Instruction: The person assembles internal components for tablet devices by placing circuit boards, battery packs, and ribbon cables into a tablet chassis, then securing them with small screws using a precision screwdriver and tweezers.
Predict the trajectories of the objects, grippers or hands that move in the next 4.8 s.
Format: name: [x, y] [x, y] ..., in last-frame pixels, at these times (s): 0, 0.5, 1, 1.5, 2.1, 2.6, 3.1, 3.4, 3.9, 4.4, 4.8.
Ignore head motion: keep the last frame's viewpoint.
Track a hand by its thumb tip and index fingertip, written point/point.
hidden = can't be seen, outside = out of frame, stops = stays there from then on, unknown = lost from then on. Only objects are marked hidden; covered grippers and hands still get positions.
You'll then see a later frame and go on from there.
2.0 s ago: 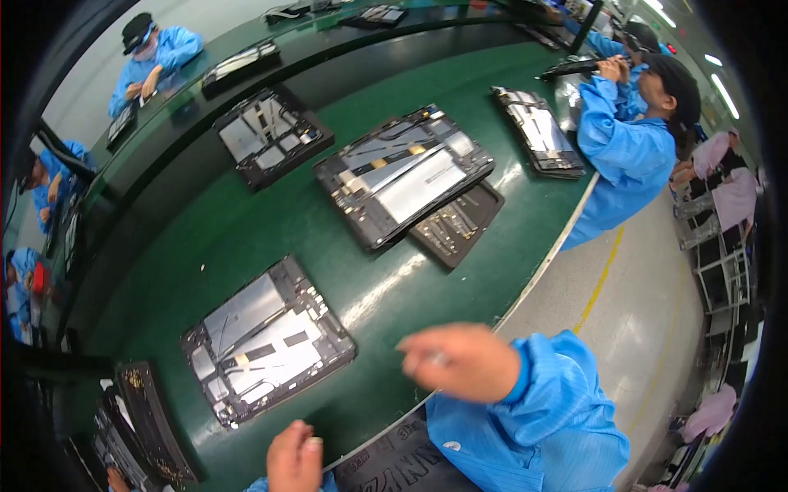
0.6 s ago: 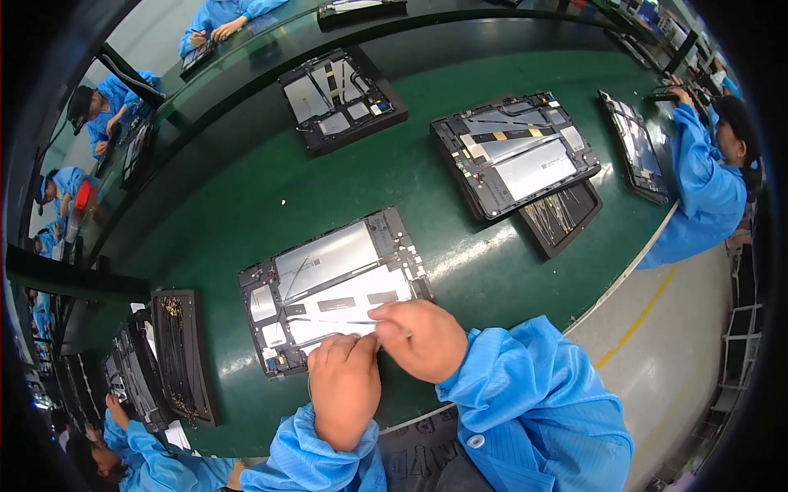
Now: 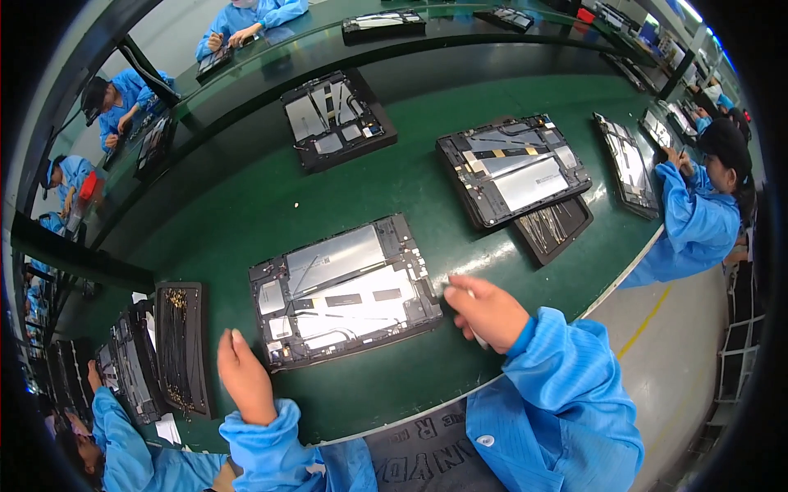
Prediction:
open tablet chassis: [345, 293] [267, 241] [132, 211] stops
open tablet chassis: [335, 118] [335, 118] [335, 118] [303, 125] [279, 214] [358, 294] stops
white-handled hand tool: [477, 335] [388, 299] [354, 194] [339, 168] [329, 322] [346, 352] [365, 382] [377, 399] [390, 395] [405, 390] [362, 337]
thin black antenna cable: hidden hidden hidden hidden hidden hidden hidden [191, 330] [287, 373] [275, 395] [274, 384]
left hand: [242, 335]/[244, 332] [249, 337]/[240, 329] [270, 338]/[266, 331] [262, 338]/[263, 332] [251, 334]/[263, 320] [237, 314]/[237, 307] [179, 339]/[180, 340] [192, 339]/[184, 335] [277, 383]/[268, 376] [340, 383]/[337, 375] [334, 369]/[331, 357]
right hand: [451, 284]/[448, 284] [342, 248]/[354, 279] [334, 144]/[350, 152] [344, 120]/[339, 140] [311, 271]/[312, 296] [347, 436]/[344, 419] [334, 415]/[334, 406] [325, 379]/[329, 382] [317, 357]/[314, 359] [361, 363]/[361, 369] [359, 309]/[359, 289]

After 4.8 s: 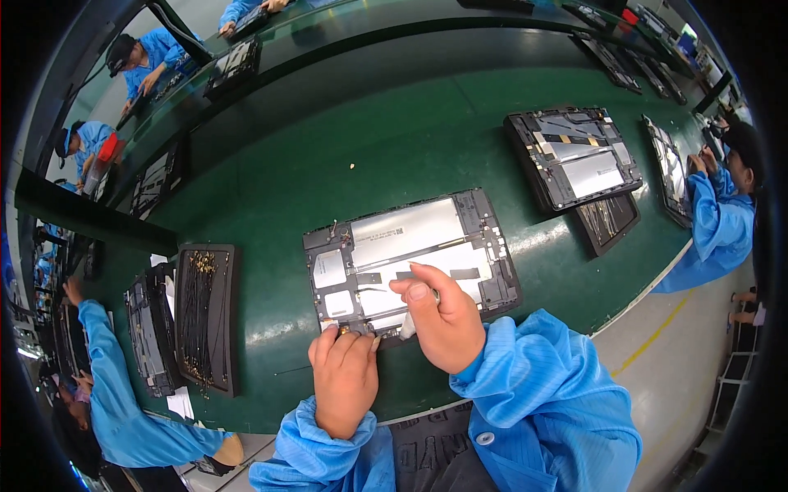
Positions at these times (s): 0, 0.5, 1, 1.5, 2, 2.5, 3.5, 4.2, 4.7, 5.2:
white-handled hand tool: [410, 322] [400, 320] [403, 308] [406, 297] [407, 299] [491, 282] [614, 249] [502, 315] [481, 307] [478, 306]
thin black antenna cable: [304, 367] [305, 363] [306, 361] [317, 360] [368, 355] hidden hidden hidden hidden hidden
left hand: [370, 351]/[369, 339] [374, 349]/[373, 337] [373, 351]/[372, 337] [324, 351]/[341, 356] [381, 376]/[387, 371] [355, 361]/[361, 359] [364, 364]/[374, 363] [432, 332]/[432, 321] stops
right hand: [411, 292]/[409, 269] [404, 306]/[403, 288] [372, 326]/[373, 317] [414, 247]/[406, 253] [411, 256]/[405, 252] [351, 318]/[352, 306] [599, 248]/[596, 241] [499, 277]/[493, 260] [491, 290]/[490, 267] [488, 291]/[486, 271]

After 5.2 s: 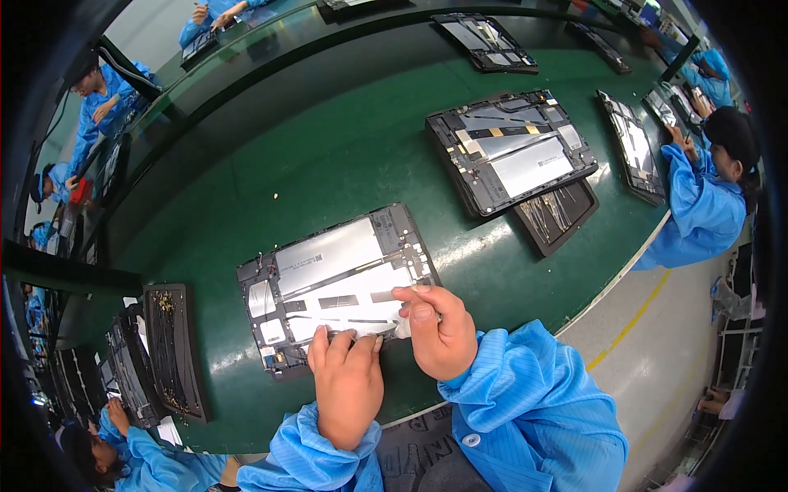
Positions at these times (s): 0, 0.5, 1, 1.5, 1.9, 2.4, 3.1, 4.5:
open tablet chassis: [337, 289] [337, 289] [337, 289] [337, 289] [342, 287] [226, 256] [106, 247] [106, 247]
open tablet chassis: [484, 42] [484, 42] [484, 42] [484, 42] [484, 42] [484, 42] [484, 42] [306, 373]
white-handled hand tool: [405, 327] [404, 328] [399, 328] [458, 334] [493, 336] [383, 294] [374, 152] hidden
left hand: [375, 349]/[372, 340] [376, 350]/[372, 339] [374, 348]/[369, 340] [353, 347]/[354, 335] [260, 349]/[257, 343] [231, 342]/[220, 331] [249, 336]/[252, 337] [240, 347]/[250, 335]
right hand: [413, 312]/[411, 290] [413, 312]/[408, 292] [405, 319]/[406, 297] [377, 295]/[378, 282] [457, 290]/[460, 278] [329, 240]/[348, 271] [377, 96]/[403, 103] [344, 464]/[344, 454]

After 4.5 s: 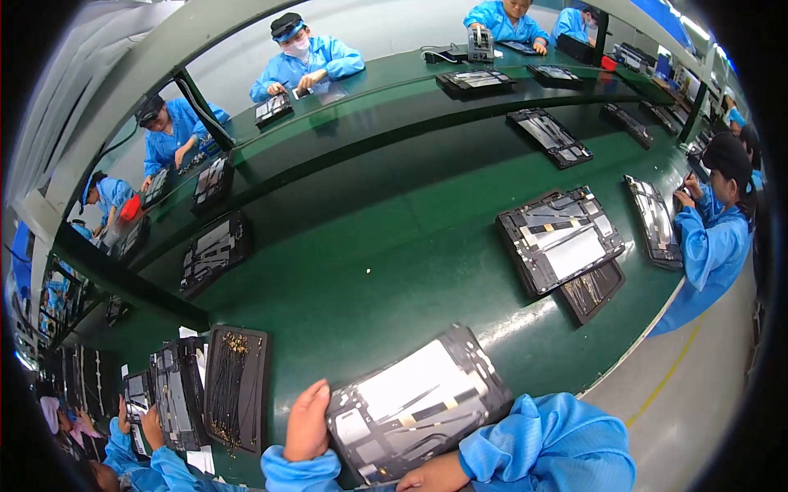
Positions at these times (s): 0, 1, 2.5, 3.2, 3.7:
open tablet chassis: [416, 406] [415, 374] stops
white-handled hand tool: hidden hidden [442, 436] [405, 422] hidden
thin black antenna cable: hidden [229, 384] [333, 450] stops
left hand: [322, 394]/[330, 386] [229, 393]/[226, 391] [388, 440]/[387, 432] [391, 440]/[389, 430] [386, 443]/[384, 436]
right hand: outside [370, 453]/[366, 453] [416, 415]/[411, 414] [412, 414]/[409, 401] [378, 439]/[384, 431]

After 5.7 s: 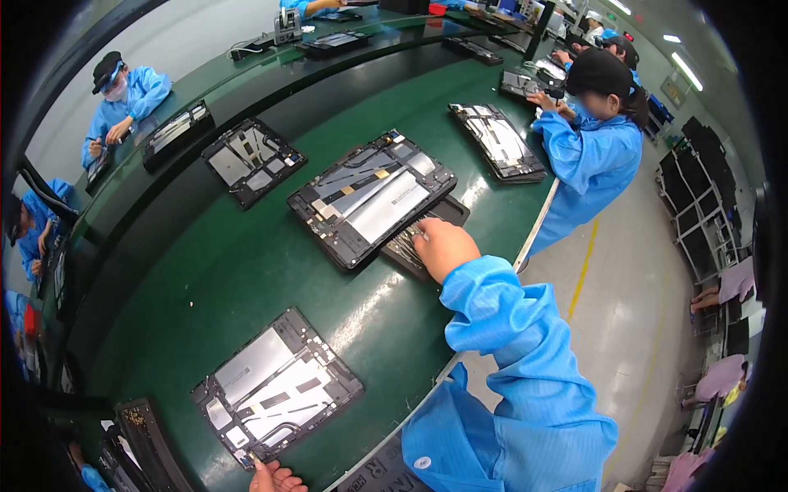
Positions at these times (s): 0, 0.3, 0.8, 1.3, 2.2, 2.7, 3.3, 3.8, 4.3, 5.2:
open tablet chassis: [278, 387] [278, 387] [278, 387] [278, 387] [278, 387] [278, 387] [218, 370] [69, 358] stops
open tablet chassis: [254, 161] [254, 161] [254, 161] [254, 161] [254, 161] [254, 161] [254, 161] [254, 161] [151, 230] [267, 380]
white-handled hand tool: [424, 236] [436, 249] [458, 273] [378, 437] [327, 404] [330, 397] [334, 388] [206, 306] [210, 256] [276, 382]
thin gray antenna cable: hidden hidden hidden [313, 450] [326, 411] hidden hidden hidden hidden hidden
left hand: [258, 463]/[277, 463] [259, 463]/[277, 463] [287, 469]/[291, 464] [365, 460]/[357, 451] [328, 428]/[320, 417] [309, 434]/[305, 423] [193, 443]/[191, 438] [212, 427]/[217, 427] [219, 426]/[215, 423] [161, 430]/[162, 433]
right hand: [421, 239]/[424, 232] [421, 233]/[421, 227] [438, 284]/[433, 273] [373, 450]/[338, 431] [329, 395]/[324, 376] [307, 404]/[301, 395] [272, 361]/[301, 381] [173, 268]/[191, 259] [194, 221]/[199, 234] [317, 483]/[322, 471]

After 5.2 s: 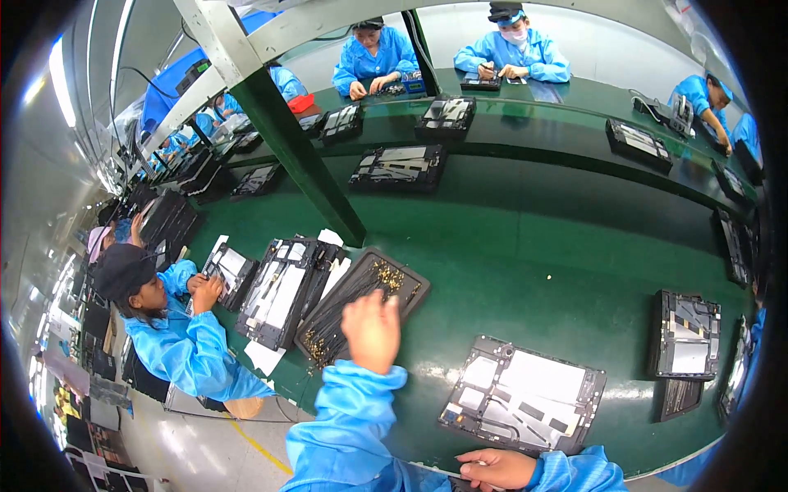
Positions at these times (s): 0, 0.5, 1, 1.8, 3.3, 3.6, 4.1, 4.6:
white-handled hand tool: [536, 385] [496, 461] [508, 447] [529, 419] [516, 404] [516, 405] [510, 408] [500, 408]
thin black antenna cable: hidden [361, 305] [446, 370] [432, 398] [446, 393] [468, 422] [465, 408] [462, 421]
left hand: [396, 307]/[386, 307] [359, 309]/[357, 309] [417, 379]/[423, 369] [475, 418]/[483, 409] [438, 382]/[444, 387] [468, 436]/[471, 439] [467, 420]/[468, 427] [460, 435]/[462, 444]
right hand: [466, 469]/[460, 460] [477, 435]/[466, 434] [501, 397]/[494, 378] [544, 392]/[539, 381] [535, 374]/[526, 370] [535, 374]/[526, 368] [517, 379]/[512, 370] [496, 376]/[494, 362]

